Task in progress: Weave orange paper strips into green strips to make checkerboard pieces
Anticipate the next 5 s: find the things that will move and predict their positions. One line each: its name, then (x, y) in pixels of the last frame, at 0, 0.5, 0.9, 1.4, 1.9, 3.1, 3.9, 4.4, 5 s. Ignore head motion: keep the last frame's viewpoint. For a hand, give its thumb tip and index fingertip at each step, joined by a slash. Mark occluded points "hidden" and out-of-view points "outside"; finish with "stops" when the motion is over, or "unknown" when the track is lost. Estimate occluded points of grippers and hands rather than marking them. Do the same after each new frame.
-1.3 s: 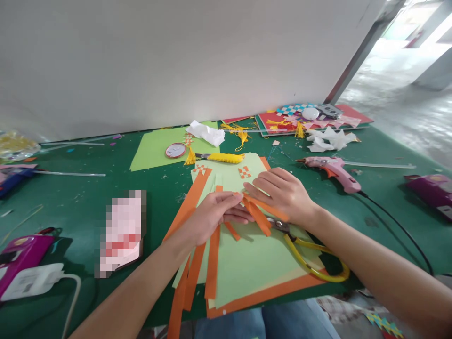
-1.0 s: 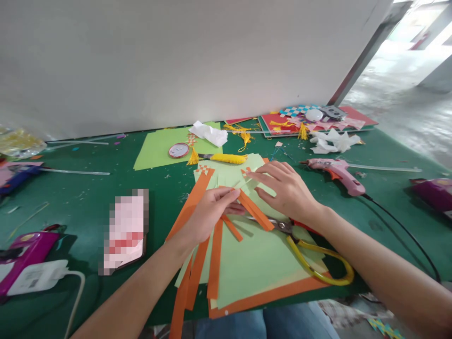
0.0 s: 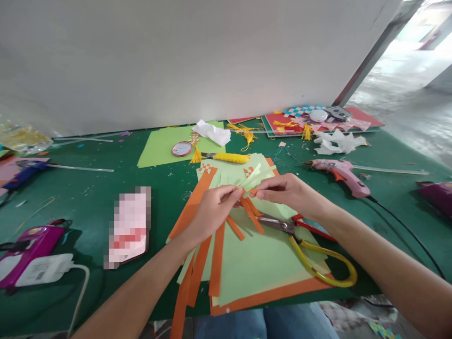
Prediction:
left hand: (245, 189)/(241, 206) (250, 196)/(246, 207) (248, 200)/(242, 212) (250, 201)/(239, 214) (250, 201)/(244, 210) (247, 201)/(242, 211) (251, 195)/(245, 205) stops
right hand: (256, 194)/(255, 201) (259, 189)/(256, 193) (259, 190)/(255, 190) (262, 188)/(253, 187) (264, 186)/(255, 184) (265, 184)/(257, 181) (264, 197)/(255, 182) (263, 196)/(250, 185) (259, 187)/(252, 194)

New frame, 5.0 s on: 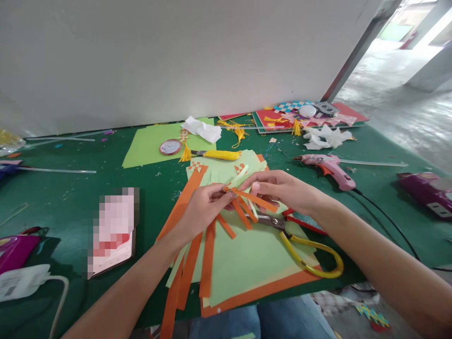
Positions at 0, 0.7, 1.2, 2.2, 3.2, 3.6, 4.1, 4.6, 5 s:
left hand: (240, 193)/(236, 200) (239, 197)/(234, 207) (237, 200)/(227, 210) (241, 200)/(233, 210) (240, 199)/(238, 203) (235, 187)/(229, 198) (239, 192)/(224, 202) (237, 189)/(233, 205) (239, 191)/(235, 205)
right hand: (247, 185)/(241, 193) (245, 186)/(248, 195) (242, 201)/(247, 197) (247, 195)/(246, 195) (242, 200)/(240, 200) (244, 186)/(252, 199) (241, 188)/(254, 201) (242, 189)/(248, 197) (241, 192)/(247, 198)

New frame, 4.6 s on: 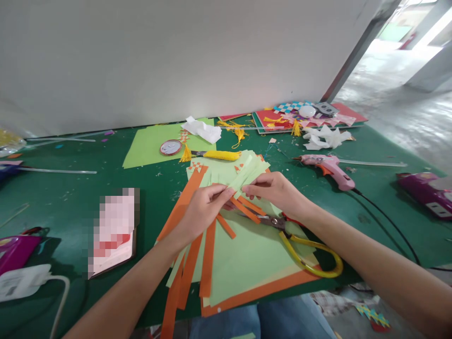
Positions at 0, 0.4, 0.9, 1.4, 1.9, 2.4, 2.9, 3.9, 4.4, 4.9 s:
left hand: (237, 190)/(233, 205) (239, 191)/(235, 205) (241, 194)/(245, 203) (241, 194)/(249, 204) (247, 202)/(242, 208) (241, 201)/(238, 191) (241, 202)/(240, 197) (240, 197)/(237, 188) (236, 199)/(241, 193) (234, 199)/(240, 192)
right hand: (242, 189)/(248, 197) (240, 192)/(247, 198) (239, 195)/(244, 198) (239, 197)/(236, 197) (242, 193)/(237, 193) (243, 190)/(242, 192) (244, 194)/(241, 196) (245, 194)/(241, 196) (242, 189)/(242, 191) (242, 188)/(248, 194)

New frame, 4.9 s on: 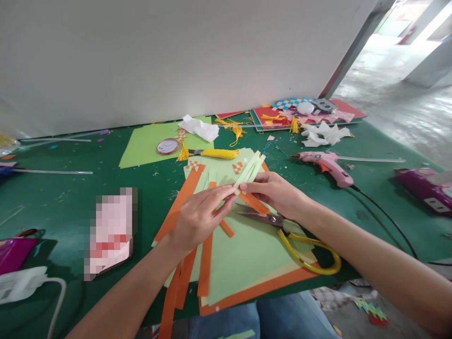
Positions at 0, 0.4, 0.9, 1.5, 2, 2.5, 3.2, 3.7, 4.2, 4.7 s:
left hand: (231, 198)/(237, 191) (231, 198)/(239, 190) (230, 193)/(233, 187) (226, 189)/(229, 185) (228, 190)/(230, 185) (228, 190)/(230, 185) (231, 199)/(238, 194) (235, 201)/(235, 180) (235, 203)/(234, 185) (239, 206)/(233, 192)
right hand: (238, 187)/(246, 192) (240, 184)/(244, 188) (239, 186)/(242, 191) (238, 192)/(248, 200) (238, 188)/(251, 199) (240, 188)/(251, 198) (240, 187)/(250, 195) (240, 185)/(248, 196) (239, 188)/(254, 199) (239, 190)/(251, 199)

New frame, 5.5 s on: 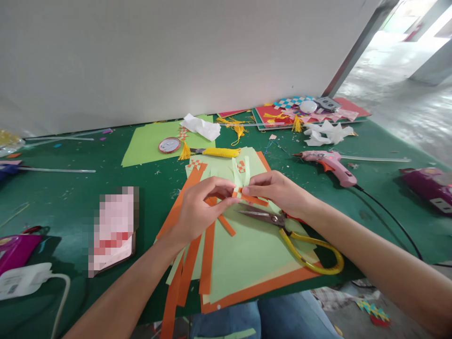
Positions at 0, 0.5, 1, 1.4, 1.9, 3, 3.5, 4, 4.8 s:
woven bunch of orange and green paper strips: (240, 190) (241, 189) (242, 189) (242, 188) (239, 199) (233, 188) (230, 186) (193, 162) (195, 163)
folded orange paper strip: (227, 224) (227, 224) (227, 224) (227, 224) (227, 224) (227, 224) (227, 224) (227, 224) (213, 219)
left hand: (241, 203)/(234, 189) (240, 202)/(234, 185) (239, 200)/(238, 191) (236, 196)/(236, 189) (231, 183)/(237, 198) (227, 183)/(232, 198) (230, 184)/(230, 195) (192, 163)/(194, 170) (200, 164)/(203, 175)
right hand: (240, 192)/(256, 201) (242, 189)/(245, 202) (241, 192)/(246, 206) (239, 198)/(245, 206) (247, 194)/(240, 197) (239, 192)/(246, 199) (242, 186)/(242, 188) (226, 225)/(230, 215) (232, 221)/(229, 227)

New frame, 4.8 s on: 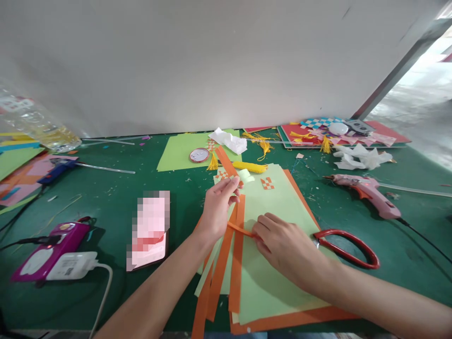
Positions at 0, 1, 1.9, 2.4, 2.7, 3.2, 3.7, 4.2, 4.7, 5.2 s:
woven bunch of orange and green paper strips: (235, 176) (244, 181) (243, 181) (243, 180) (245, 182) (251, 187) stops
folded orange paper strip: (242, 231) (287, 189) (282, 186) (288, 183) (287, 191) (284, 188) (286, 192) (286, 192) (291, 193) (294, 189)
left hand: (240, 178)/(241, 188) (249, 184)/(248, 193) (248, 185)/(249, 193) (246, 184)/(247, 193) (249, 187)/(249, 195) (254, 192)/(254, 201) (252, 190)/(251, 199) (253, 190)/(251, 202) (254, 188)/(250, 199) (254, 188)/(251, 198)
right hand: (262, 236)/(259, 242) (291, 183)/(283, 178) (284, 183)/(280, 180) (290, 177)/(285, 178) (283, 183)/(280, 183) (284, 186)/(285, 189) (280, 186)/(283, 194) (277, 187)/(281, 195) (279, 184)/(285, 192) (288, 180)/(289, 184)

